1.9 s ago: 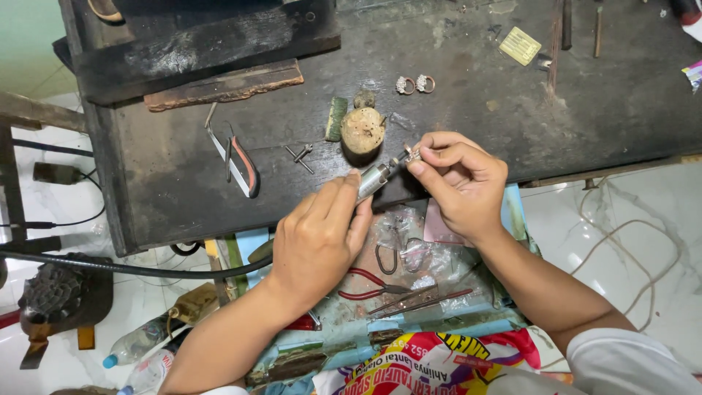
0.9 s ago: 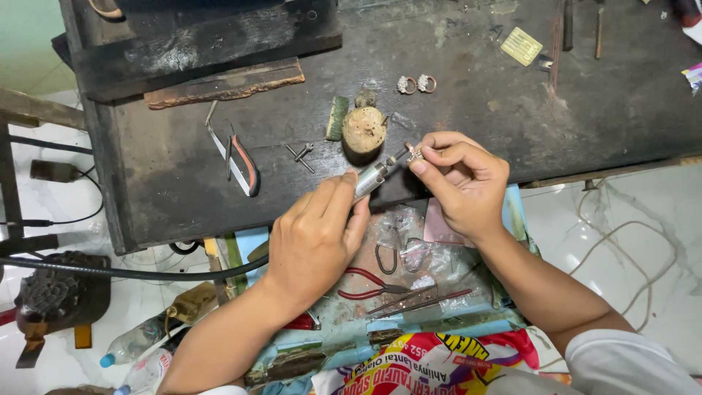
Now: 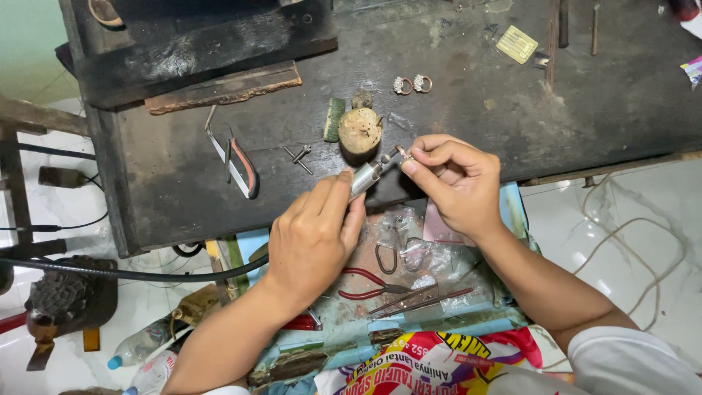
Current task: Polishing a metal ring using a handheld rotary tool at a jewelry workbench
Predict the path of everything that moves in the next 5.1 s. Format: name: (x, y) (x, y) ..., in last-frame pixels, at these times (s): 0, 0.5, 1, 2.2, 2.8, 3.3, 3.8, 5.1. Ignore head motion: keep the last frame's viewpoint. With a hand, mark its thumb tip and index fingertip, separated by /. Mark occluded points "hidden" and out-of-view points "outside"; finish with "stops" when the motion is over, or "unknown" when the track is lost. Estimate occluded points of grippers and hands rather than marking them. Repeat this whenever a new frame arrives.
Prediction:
silver rotary tool handpiece: (363, 179) (349, 177) (366, 185) (358, 178) (361, 179) (360, 183) (360, 184) (353, 188)
left hand: (356, 193)/(352, 177) (345, 194)/(339, 178) (362, 202)/(356, 184) (354, 199)/(345, 174) (355, 197)/(349, 173) (357, 203)/(349, 178) (357, 202)/(347, 178) (349, 208)/(337, 185)
right hand: (406, 162)/(419, 168) (414, 153)/(420, 139) (403, 164)/(411, 152) (414, 156)/(422, 146) (400, 163)/(404, 155) (399, 163)/(402, 156) (399, 164)/(403, 157) (402, 159)/(405, 148)

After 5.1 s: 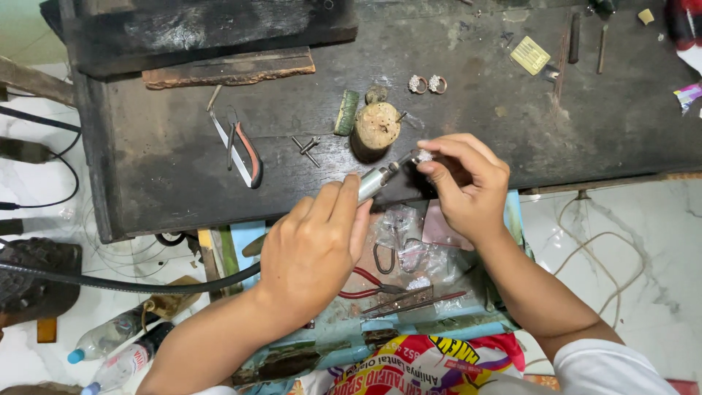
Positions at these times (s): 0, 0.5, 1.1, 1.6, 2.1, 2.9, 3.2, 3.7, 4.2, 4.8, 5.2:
copper-toned ring with ornate cluster head: (422, 157) (431, 147) (428, 158) (420, 167) (418, 164) (416, 169) (414, 172) (425, 154) (424, 157) (422, 163) (423, 163)
left hand: (365, 204)/(355, 179) (362, 196)/(354, 171) (366, 202)/(363, 179) (372, 209)/(371, 185) (359, 205)/(357, 181) (359, 213)/(359, 188) (364, 213)/(363, 191) (354, 196)/(349, 174) (362, 198)/(359, 175) stops
right hand: (422, 157)/(424, 147) (423, 158)/(426, 130) (419, 163)/(422, 149) (417, 170)/(416, 157) (416, 171)/(416, 153) (413, 174)/(411, 159) (411, 177)/(410, 162) (423, 166)/(427, 143) (425, 167)/(440, 145) (421, 173)/(438, 153) (422, 173)/(439, 154)

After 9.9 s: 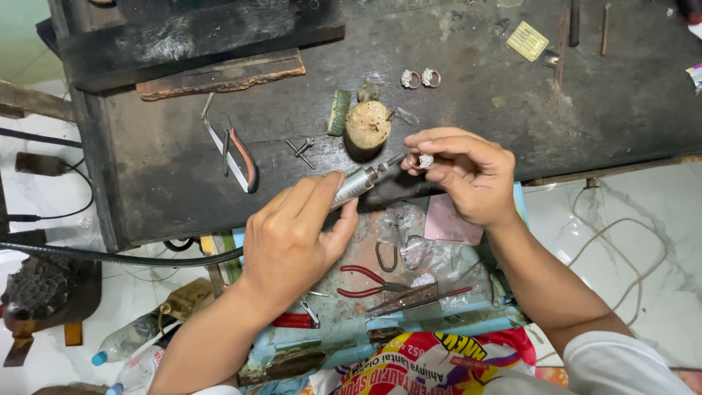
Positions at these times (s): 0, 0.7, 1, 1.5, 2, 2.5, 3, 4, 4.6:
silver rotary tool handpiece: (354, 185) (363, 193) (361, 191) (366, 195) (364, 193) (362, 193) (350, 186) (362, 196) (362, 194)
left hand: (347, 198)/(343, 179) (354, 207)/(351, 187) (351, 206)/(348, 186) (357, 211)/(354, 191) (355, 208)/(351, 189) (354, 208)/(349, 189) (342, 199)/(338, 180) (355, 211)/(351, 191) (353, 210)/(350, 191)
right hand: (424, 170)/(423, 150) (420, 175)/(426, 152) (417, 175)/(423, 156) (416, 174)/(421, 155) (415, 176)/(419, 154) (417, 175)/(419, 152) (416, 173)/(418, 151) (413, 179)/(415, 153) (414, 179)/(417, 152)

